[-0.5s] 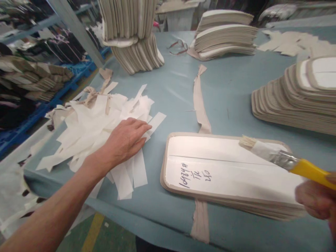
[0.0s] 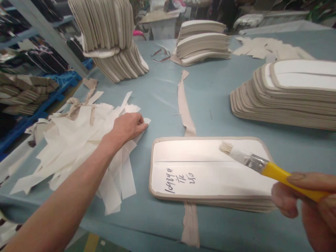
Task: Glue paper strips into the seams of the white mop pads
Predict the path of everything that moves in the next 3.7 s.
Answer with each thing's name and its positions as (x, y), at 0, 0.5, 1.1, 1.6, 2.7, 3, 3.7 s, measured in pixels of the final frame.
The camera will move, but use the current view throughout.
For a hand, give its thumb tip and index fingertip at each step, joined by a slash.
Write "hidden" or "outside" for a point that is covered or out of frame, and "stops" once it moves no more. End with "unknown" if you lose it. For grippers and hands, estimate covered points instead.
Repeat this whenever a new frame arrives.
yellow-handled glue brush: hidden hidden hidden (285, 193) (184, 152) (184, 150) (185, 153)
white paper strip: (134, 137) (121, 126) hidden (226, 205) (182, 166) (182, 166) (186, 166)
left hand: (145, 125)/(142, 125) (130, 101)/(129, 106) unknown

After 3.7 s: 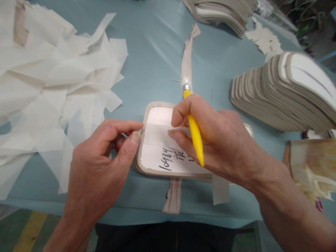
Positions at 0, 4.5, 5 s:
yellow-handled glue brush: (193, 125) outside (266, 131)
white paper strip: (189, 141) (201, 141) hidden
white mop pad with beige trim: (314, 80) (320, 82) (203, 138)
left hand: (133, 135)/(140, 128) (149, 135)/(142, 132) (134, 143)/(138, 134)
right hand: (181, 132)/(172, 127) (318, 116)/outside (220, 172)/(239, 154)

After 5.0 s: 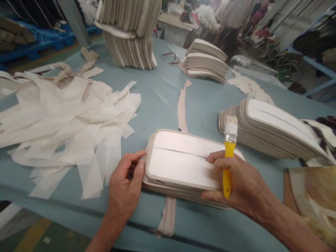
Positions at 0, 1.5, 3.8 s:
yellow-handled glue brush: (229, 155) (191, 149) (276, 172)
right hand: (201, 186)/(215, 173) (184, 132)/(188, 152) (269, 148)/(261, 167)

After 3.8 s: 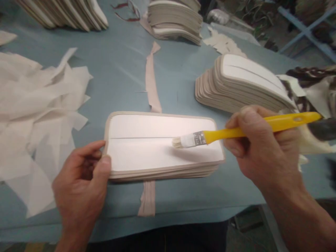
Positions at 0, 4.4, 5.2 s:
yellow-handled glue brush: (242, 132) hidden (153, 130)

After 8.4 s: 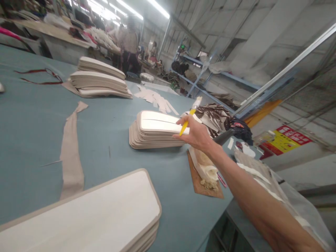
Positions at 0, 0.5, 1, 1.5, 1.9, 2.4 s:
yellow-handled glue brush: (191, 115) (177, 115) (173, 139) (106, 206) (99, 209) (76, 249)
white mop pad with beige trim: (164, 123) (160, 122) (145, 163) outside outside outside
right hand: (173, 134)/(179, 125) (167, 136)/(174, 124) (159, 184)/(176, 161) outside outside unknown

